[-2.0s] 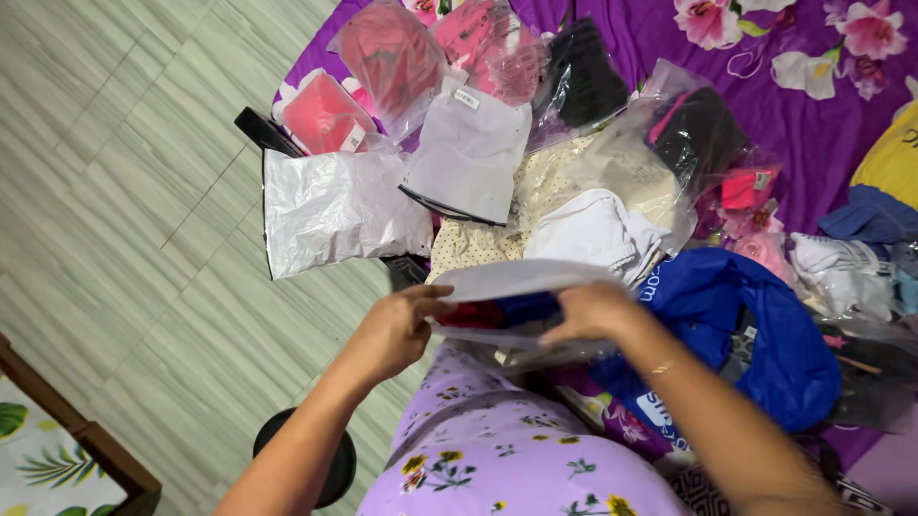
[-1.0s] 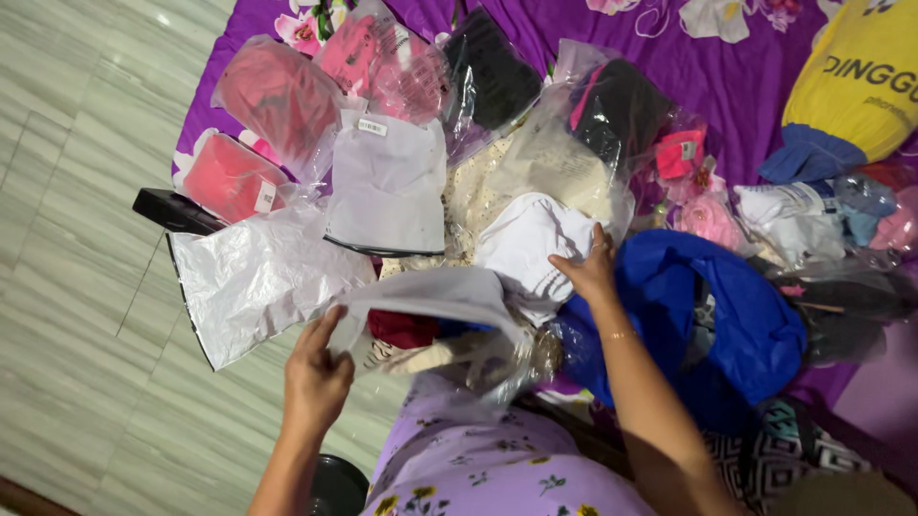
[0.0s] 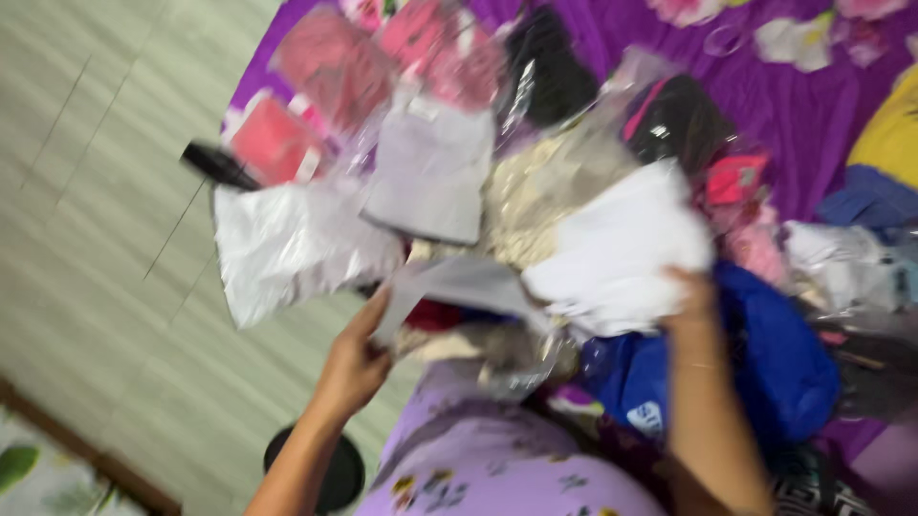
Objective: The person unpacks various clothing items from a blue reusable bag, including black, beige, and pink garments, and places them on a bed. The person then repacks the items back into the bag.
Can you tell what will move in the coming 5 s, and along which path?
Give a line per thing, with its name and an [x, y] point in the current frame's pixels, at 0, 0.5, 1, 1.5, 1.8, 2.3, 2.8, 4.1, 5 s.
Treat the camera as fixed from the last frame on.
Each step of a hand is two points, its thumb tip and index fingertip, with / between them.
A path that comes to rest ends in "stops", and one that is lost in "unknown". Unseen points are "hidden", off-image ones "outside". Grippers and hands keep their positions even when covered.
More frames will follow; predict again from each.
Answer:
frosted plastic bag of red and blue clothes: [466, 318] [430, 280] [513, 309] [511, 304] [489, 288] [463, 276] [430, 240] [429, 203] [459, 200]
white garment: [620, 255] [555, 374] [517, 335] [517, 312] [526, 309] [491, 284] [455, 238] [443, 191] [467, 165]
frosted plastic packaging bag: [872, 373] [872, 373] [872, 373] [872, 373] [872, 373] [872, 373] [872, 373] [829, 375] [867, 428]
black garment: [872, 373] [872, 373] [872, 373] [872, 373] [872, 373] [872, 373] [872, 373] [805, 366] [873, 444]
left hand: [385, 352]/[387, 285] [435, 357]/[435, 303] [447, 390]/[479, 331] [422, 335]/[446, 287] [391, 306]/[413, 273] [376, 282]/[385, 257] [383, 231]/[386, 230] [436, 267]/[443, 242] [713, 378]/[680, 355]
right hand: [641, 304]/[653, 266] [678, 307]/[672, 267] [537, 325]/[526, 296] [534, 363]/[549, 322] [591, 359]/[581, 344] [563, 348]/[560, 336] [814, 351]/[820, 347] [880, 384]/[871, 379] outside/[884, 480]

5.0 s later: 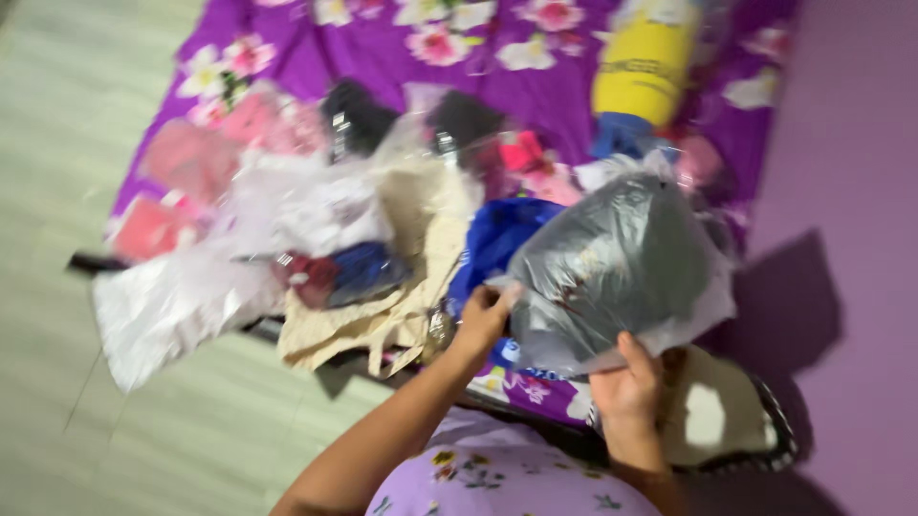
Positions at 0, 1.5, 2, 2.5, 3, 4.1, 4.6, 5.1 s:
frosted plastic packaging bag: [620, 272] [701, 253] [657, 264] stops
black garment: [610, 272] [494, 283] [440, 325] [428, 337] [256, 350] [307, 447] [363, 379] [416, 496]
left hand: [521, 287]/[510, 290] [443, 317]/[448, 286] [409, 393]/[411, 373] [424, 340]/[433, 306] [324, 303]/[323, 281] [271, 316]/[259, 279] [397, 327]/[381, 307] [332, 353]/[377, 317]
right hand: [627, 335]/[635, 297] [722, 266]/[708, 260] [498, 289]/[486, 261] [465, 307]/[473, 271] [444, 324]/[454, 271] [485, 332]/[396, 320] [448, 254]/[477, 247] outside/[519, 473]

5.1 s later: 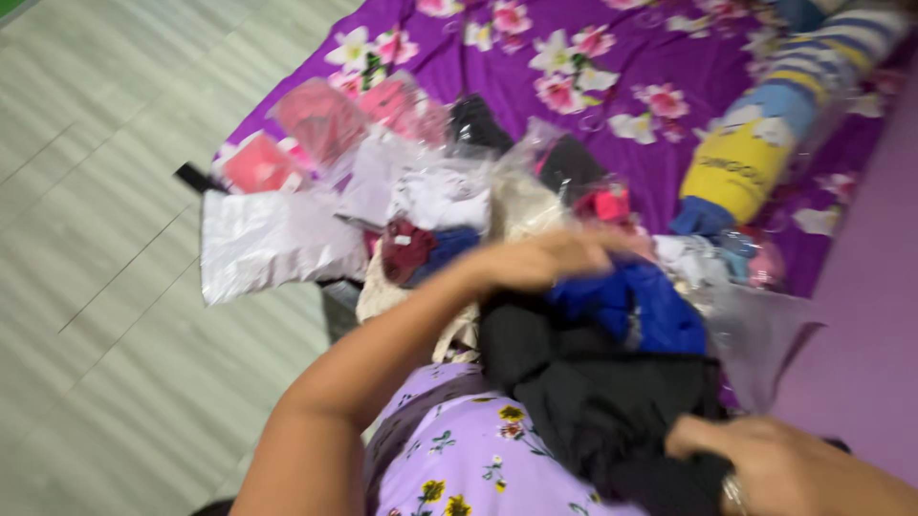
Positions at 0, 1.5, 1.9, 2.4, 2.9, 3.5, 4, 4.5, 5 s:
frosted plastic bag of red and blue clothes: [435, 222] [435, 222] [435, 222] [435, 222] [479, 140] [446, 198] [444, 191] [448, 177] [463, 205]
white garment: [442, 196] [442, 196] [442, 196] [442, 196] [484, 205] hidden hidden [454, 201] [465, 222]
black garment: [610, 409] [500, 266] [514, 305] [586, 354] [622, 344] [526, 192] [473, 259] [467, 297] [476, 286]
left hand: [602, 258]/[635, 248] [474, 239]/[525, 244] [484, 240]/[515, 250] [438, 141]/[428, 146] [440, 225]/[445, 200] [438, 283]/[424, 241] [430, 274]/[416, 226] [423, 273]/[412, 228] [398, 263]/[398, 252]
right hand: [720, 481]/[676, 433] [525, 262]/[554, 176] [547, 295]/[536, 270] [613, 348]/[617, 346] [636, 336]/[640, 322] [540, 242]/[539, 211] [507, 262]/[490, 262] [468, 278]/[457, 276] [522, 261]/[518, 240]

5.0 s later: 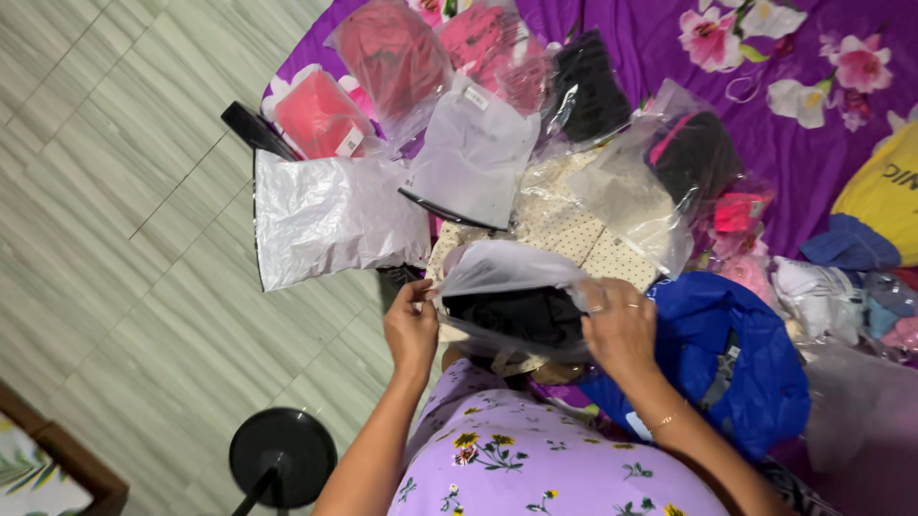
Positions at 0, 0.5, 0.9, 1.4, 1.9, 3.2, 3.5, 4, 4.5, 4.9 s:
frosted plastic bag of red and blue clothes: [512, 294] [535, 333] [523, 335] [515, 330] [541, 337] [488, 322] [504, 315] stops
white garment: [514, 267] [526, 296] [521, 296] [514, 298] [539, 307] [503, 300] [526, 291] stops
black garment: [516, 315] [528, 343] [517, 347] [512, 351] [533, 363] [496, 362] [514, 348] stops
blue reusable bag: [713, 361] [713, 361] [713, 361] [713, 361] [713, 361] [670, 378] [701, 390] [675, 391] [661, 386] [663, 380]
gray garment in printed plastic bag: hidden hidden hidden hidden hidden hidden hidden [643, 401] [646, 428] [723, 415]
left hand: [428, 301]/[430, 287] [432, 326]/[421, 321] [415, 343]/[427, 336] [403, 339]/[412, 332] [491, 365]/[503, 342] [448, 327]/[410, 302] [655, 453]/[664, 434] [572, 393]/[579, 347] [552, 381]/[557, 335] [544, 377]/[543, 342]
right hand: [576, 315]/[577, 289] [622, 343]/[629, 337] [612, 366]/[614, 350] [569, 367]/[583, 332] [620, 381]/[622, 376] [612, 426]/[626, 406] [583, 437]/[577, 415] [646, 386]/[662, 355] [628, 443]/[648, 409] [745, 427]/[756, 410]

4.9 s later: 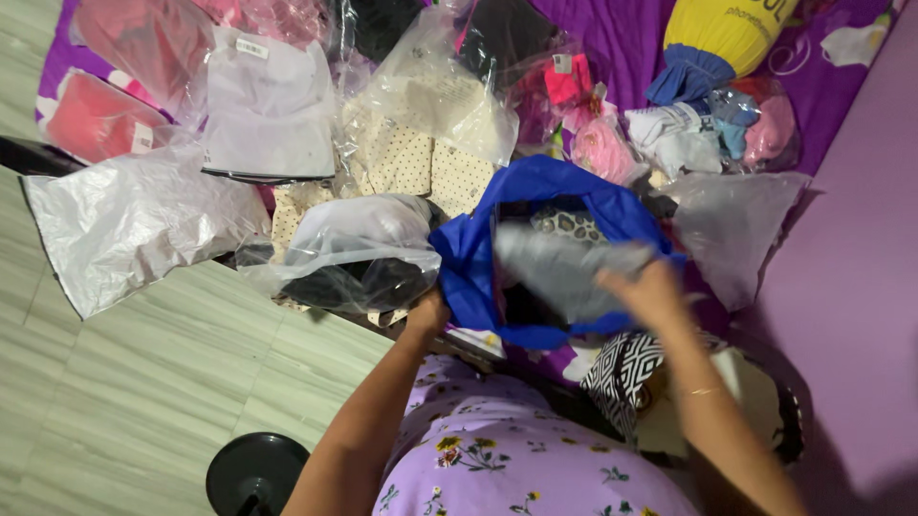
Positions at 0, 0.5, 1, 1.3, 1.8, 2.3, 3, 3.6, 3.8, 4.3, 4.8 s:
blue reusable bag: [556, 258] [555, 264] [569, 249] [565, 259] [595, 259] [582, 250] [566, 247] [548, 245] [554, 226] stops
gray garment in printed plastic bag: [571, 272] [434, 120] [402, 121] stops
beige garment: hidden [528, 267] [527, 259] [544, 291] [366, 275] [270, 141] stops
pale blue printed packet: [599, 276] [599, 276] [599, 276] [599, 276] [599, 276] [599, 276] [599, 276] [585, 249] [544, 267] [335, 45] [317, 114]
left hand: [447, 300]/[436, 268] [448, 314]/[439, 283] [455, 318]/[461, 282] [448, 309]/[449, 287] [372, 226]/[372, 205] [512, 292]/[524, 271] [483, 292]/[479, 272] [490, 269]/[483, 248] [520, 271]/[517, 253] [314, 135]/[314, 95] [408, 214]/[405, 180]
right hand: [598, 275]/[609, 254] [553, 175]/[558, 167] [534, 276]/[532, 261] [566, 284]/[556, 284] [475, 337]/[478, 295] [481, 328]/[480, 298] [566, 265]/[564, 226] [590, 234]/[596, 220] [569, 243]/[562, 221] [563, 242]/[555, 244] [587, 212]/[580, 218]

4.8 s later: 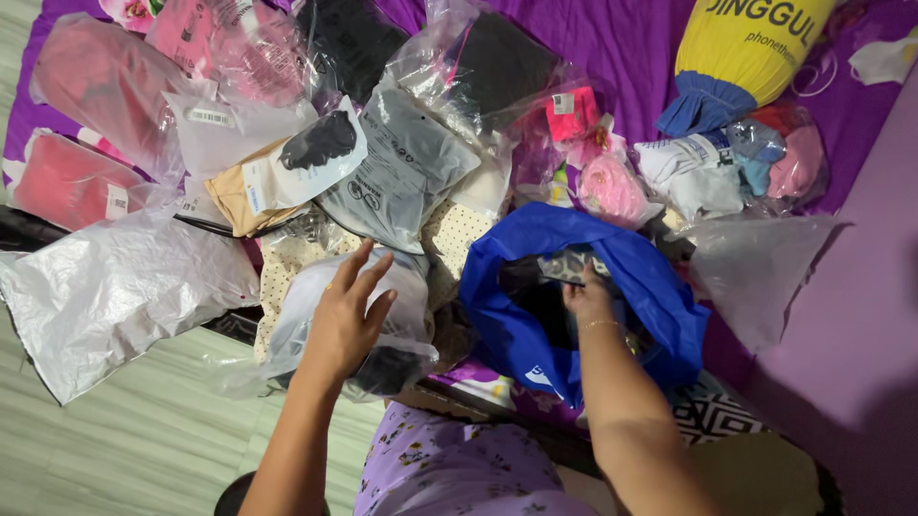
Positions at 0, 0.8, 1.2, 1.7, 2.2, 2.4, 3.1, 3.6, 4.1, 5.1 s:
zip pouch with leopard-print garment: [571, 268] outside outside outside hidden hidden outside outside outside outside
left hand: [393, 295]/[388, 257] [523, 404]/[513, 344] [441, 366]/[501, 361] [461, 369]/[469, 339] outside outside outside outside outside [300, 508]/[325, 512]
right hand: [589, 250]/[581, 253] [595, 407]/[586, 386] [625, 460]/[614, 452] outside/[609, 491] outside outside outside outside outside outside/[405, 503]

